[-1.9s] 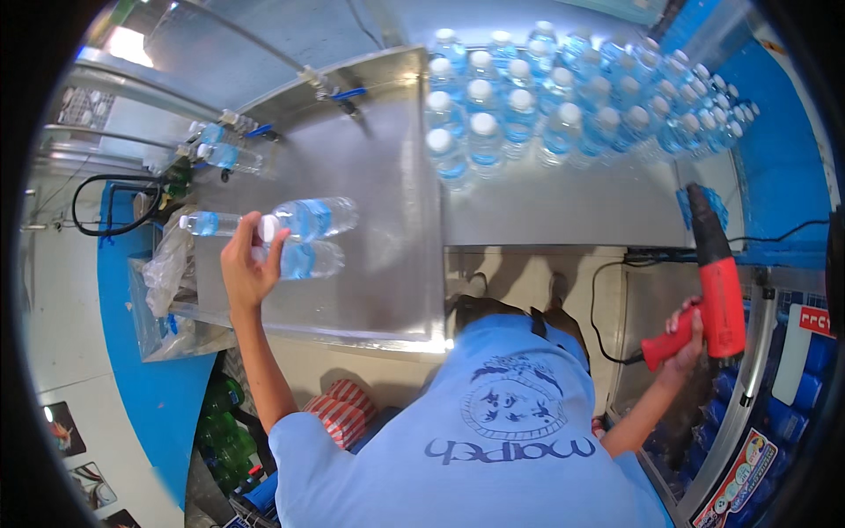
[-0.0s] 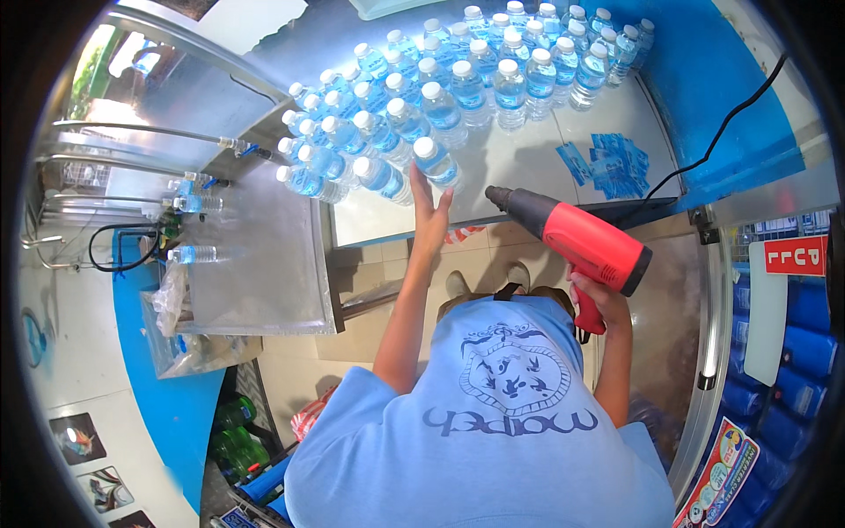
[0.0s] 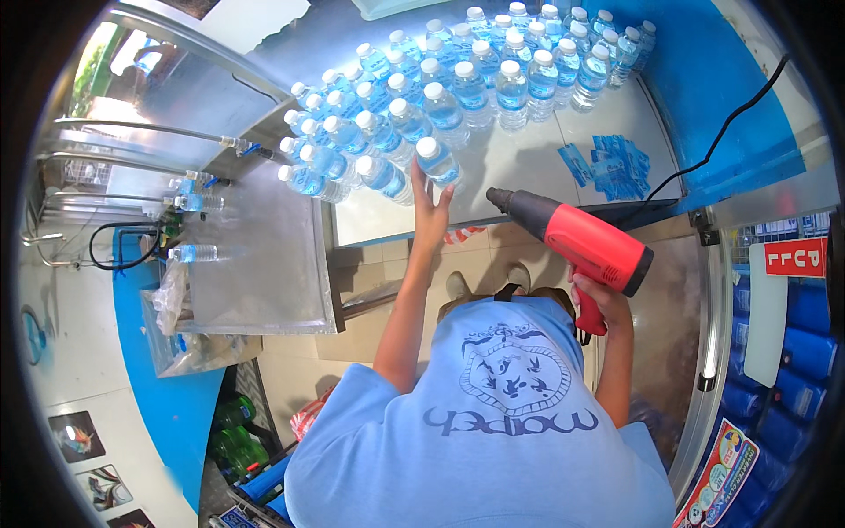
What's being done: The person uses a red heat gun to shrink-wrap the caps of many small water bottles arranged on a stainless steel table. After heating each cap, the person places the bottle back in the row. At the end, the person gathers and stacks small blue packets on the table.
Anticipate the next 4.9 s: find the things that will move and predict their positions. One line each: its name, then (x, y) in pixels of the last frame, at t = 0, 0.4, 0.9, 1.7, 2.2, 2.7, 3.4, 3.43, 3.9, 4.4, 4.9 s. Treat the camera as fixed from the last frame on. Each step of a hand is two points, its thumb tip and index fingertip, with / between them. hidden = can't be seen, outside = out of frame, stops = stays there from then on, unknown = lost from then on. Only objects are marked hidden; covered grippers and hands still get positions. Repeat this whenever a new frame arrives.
red heat gun: (584, 240) (576, 213) (565, 201) (565, 199) (561, 233) (544, 238) (627, 235) (627, 234) (606, 241) (544, 219) (524, 186)
small water bottle with white cap: (438, 164) (440, 166) (441, 168) (442, 168) (448, 157) (449, 160) (481, 123) stops
left hand: (454, 189)/(413, 158) (455, 181)/(430, 151) (455, 182)/(430, 152) (429, 167)/(424, 136) (458, 146)/(438, 133) (459, 147)/(436, 136) (489, 103)/(461, 85) (490, 104)/(462, 84) (375, 174)/(374, 152) (407, 195)/(379, 158) (401, 189)/(381, 160)
right hand: (574, 276)/(572, 269) (572, 253)/(566, 241) (566, 238)/(557, 229) (562, 236)/(555, 228) (555, 274)/(552, 263) (544, 278)/(545, 268) (609, 265)/(608, 260) (608, 265)/(607, 259) (588, 273)/(586, 260) (544, 258)/(539, 246) (525, 228)/(519, 217)

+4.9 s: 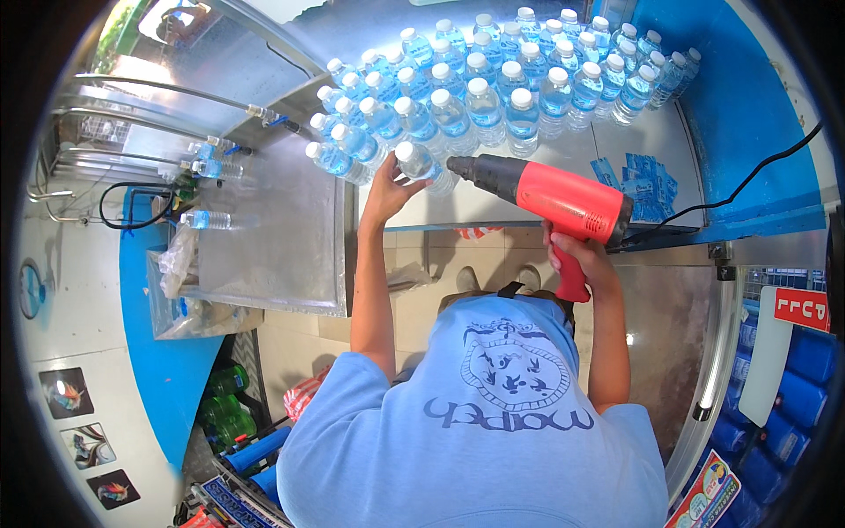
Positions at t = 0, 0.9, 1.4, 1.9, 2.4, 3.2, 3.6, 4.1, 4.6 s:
red heat gun: (557, 195) (547, 210) (522, 228) (581, 235) (637, 275) (608, 311) (593, 341) (620, 322) (658, 274)
small water bottle with white cap: (421, 165) (421, 165) (421, 167) (390, 152) stops
small water bottle with white cap: (207, 220) (207, 220) (207, 220) (207, 220) (207, 220) (221, 216) (225, 195) (217, 223) (340, 245)
small water bottle with white cap: (218, 170) (218, 170) (218, 170) (218, 170) (218, 170) (218, 170) (219, 168) (211, 189) (359, 189)
left hand: (431, 181)/(414, 148) (423, 149)/(401, 143) (417, 143)/(390, 145) (394, 132)/(369, 129) (211, 199)/(208, 199) (203, 190)/(202, 190) (208, 160)/(202, 159) (199, 197)/(192, 194) (319, 207)/(310, 189)
right hand: (553, 238)/(548, 225) (543, 253)/(541, 240) (525, 261)/(530, 254) (571, 270)/(573, 271) (624, 326)/(609, 299) (584, 336)/(582, 314) (560, 358)/(563, 337) (588, 349)/(588, 327) (633, 303)/(629, 289)

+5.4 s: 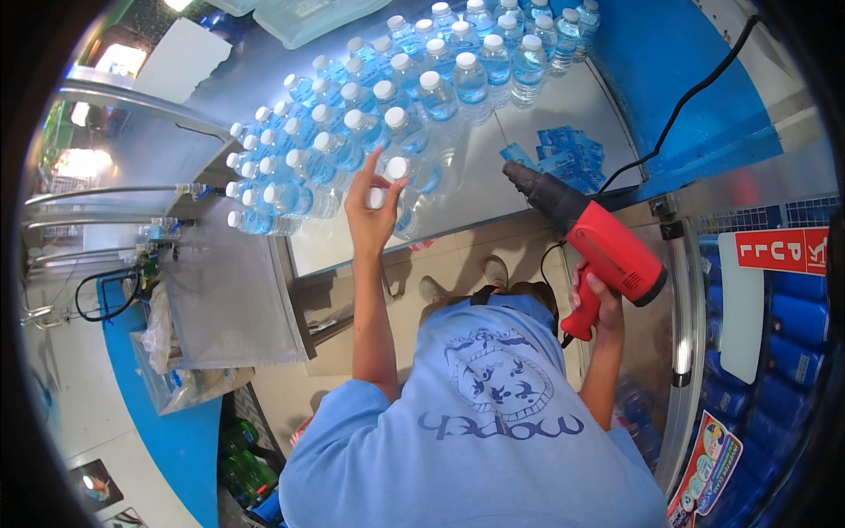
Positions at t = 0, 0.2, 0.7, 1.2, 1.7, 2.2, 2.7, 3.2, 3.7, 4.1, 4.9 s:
red heat gun: (601, 240) (590, 234) (591, 241) (593, 245) (578, 238) (575, 214) (565, 211) (560, 211) (536, 249) (554, 256) (594, 255)
small water bottle with white cap: (392, 210) (382, 214) (366, 203) (354, 206) stops
small water bottle with white cap: (417, 174) (421, 166) (421, 166) (421, 166) (425, 177) (428, 178) (427, 178) (430, 180) (426, 173) (446, 156) (510, 100)
left hand: (402, 182)/(383, 154) (370, 179)/(359, 163) (351, 170)/(348, 171) (380, 191)/(376, 169) (447, 179)/(412, 138) (442, 197)/(419, 159) (442, 197)/(421, 158) (430, 183)/(419, 151) (433, 156)/(413, 151) (460, 139)/(437, 132) (513, 101)/(490, 67)
right hand: (590, 277)/(582, 264) (580, 272)/(572, 261) (580, 278)/(573, 268) (581, 279)/(575, 271) (566, 274)/(561, 266) (571, 258)/(565, 244) (564, 251)/(554, 240) (559, 253)/(552, 243) (533, 287)/(532, 282) (544, 294)/(544, 290) (577, 288)/(573, 281)

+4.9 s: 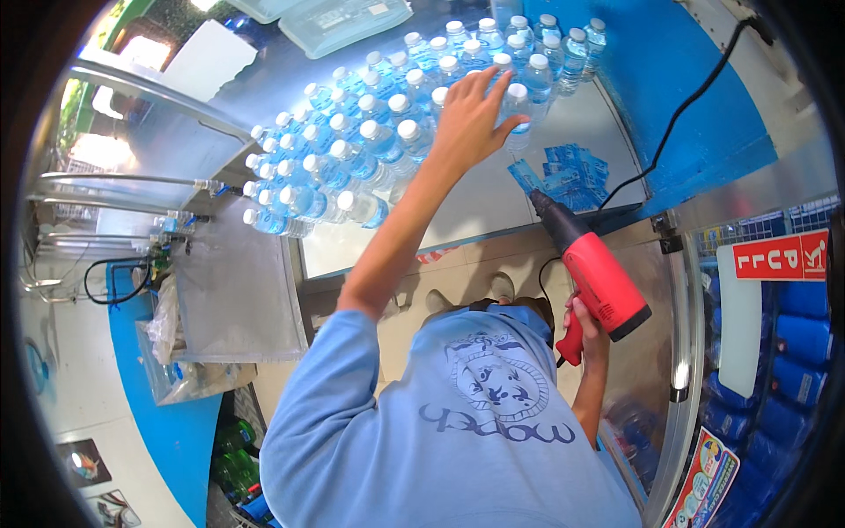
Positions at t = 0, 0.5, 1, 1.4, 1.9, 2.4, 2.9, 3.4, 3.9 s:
red heat gun: (594, 268) (550, 252) (503, 230) (506, 230) (500, 235) (494, 236) (494, 247) (482, 260) (607, 264)
small water bottle with white cap: (366, 209) (365, 206) (374, 205) (377, 204) (380, 204) (379, 204) (375, 204) (376, 205) (449, 184)
left hand: (518, 117)/(497, 84) (368, 222)/(349, 184) (394, 221)/(367, 187) (392, 218)/(365, 186) (392, 219)/(367, 188) (390, 220)/(365, 184) (373, 184)/(349, 187) (376, 186)/(351, 190) (439, 169)/(418, 160)
right hand: (576, 300)/(573, 293) (545, 293)/(542, 288) (511, 272)/(508, 268) (510, 269)/(508, 266) (501, 272)/(501, 270) (497, 275)/(497, 270) (501, 287)/(501, 280) (502, 295)/(499, 277) (591, 297)/(589, 293)

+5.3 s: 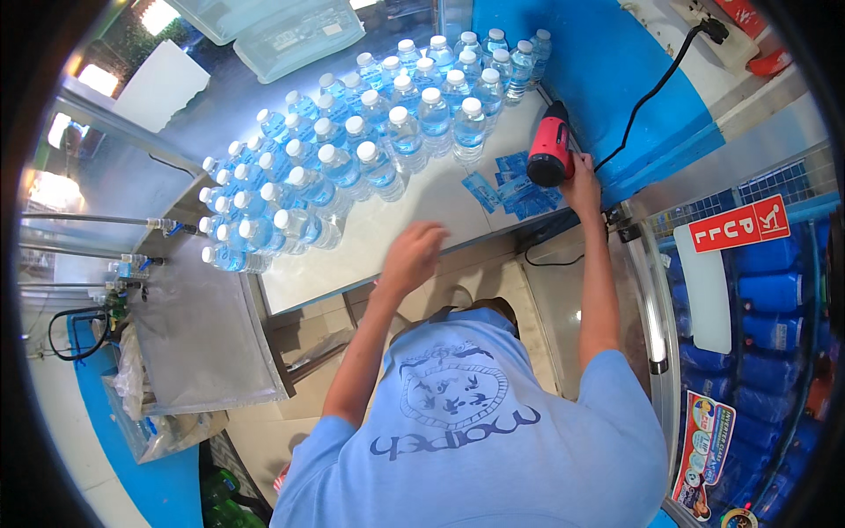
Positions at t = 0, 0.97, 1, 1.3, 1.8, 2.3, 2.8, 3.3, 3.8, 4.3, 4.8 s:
red heat gun: (551, 144) (531, 134) stops
small stack of blue packets: hidden hidden hidden hidden hidden (485, 206) (485, 206) (485, 202) (441, 203) (438, 205) (426, 238)
small blue packet: hidden hidden hidden hidden hidden hidden hidden (507, 173) (507, 173) (496, 176) (492, 187)
loose bunch of blue packets: (519, 186) (519, 186) (519, 186) (512, 187) (506, 189) (507, 191) (502, 195) (505, 207) stops
left hand: (437, 243)/(442, 231) (500, 221)/(493, 184) (500, 222)/(492, 186) (502, 225)/(499, 191) (490, 226)/(484, 194) (487, 227)/(473, 200) (488, 219)/(471, 197) (483, 221)/(472, 193) (444, 206)/(447, 208) (441, 207)/(444, 206) (426, 241)/(430, 239)
right hand: (560, 174)/(567, 154) (542, 168)/(550, 150) (539, 175)/(547, 158) (520, 190)/(532, 170) (514, 196)/(532, 176) (515, 200)/(533, 185) (506, 201)/(517, 183) (526, 173)/(529, 170) (511, 173)/(508, 170) (504, 172)/(500, 168) (500, 208)/(496, 187)

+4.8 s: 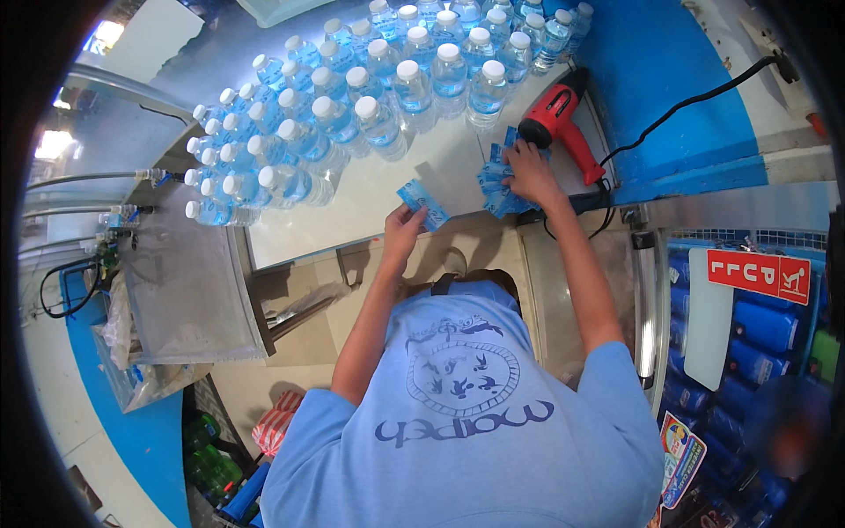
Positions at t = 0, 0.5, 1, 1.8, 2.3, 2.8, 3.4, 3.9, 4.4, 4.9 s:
small stack of blue packets: (424, 205) (429, 208) (442, 219) (459, 157) (423, 206) (429, 192) (436, 181) (424, 188) (422, 182) (428, 176)
small blue packet: (503, 158) (497, 162) (493, 151) (494, 144) hidden hidden hidden hidden hidden hidden
loose bunch of blue packets: (504, 186) (504, 186) (504, 186) (504, 186) (508, 178) (510, 175) (522, 174) (522, 174) (516, 170) (515, 169)
left hand: (424, 206)/(428, 205) (432, 211)/(437, 208) (446, 219)/(453, 216) (459, 160)/(466, 157) (432, 211)/(433, 205) (431, 195)/(436, 191) (427, 176)/(438, 179) (428, 183)/(443, 183) (440, 190)/(447, 183) (440, 186)/(444, 174)
right hand: (508, 181)/(507, 159) (513, 158)/(504, 145) (509, 152)/(503, 136) (503, 150)/(498, 137) (508, 188)/(492, 187) (511, 159)/(504, 144) (444, 177)/(450, 160) (452, 189)/(460, 156) (507, 200)/(533, 180) (517, 181)/(531, 167)

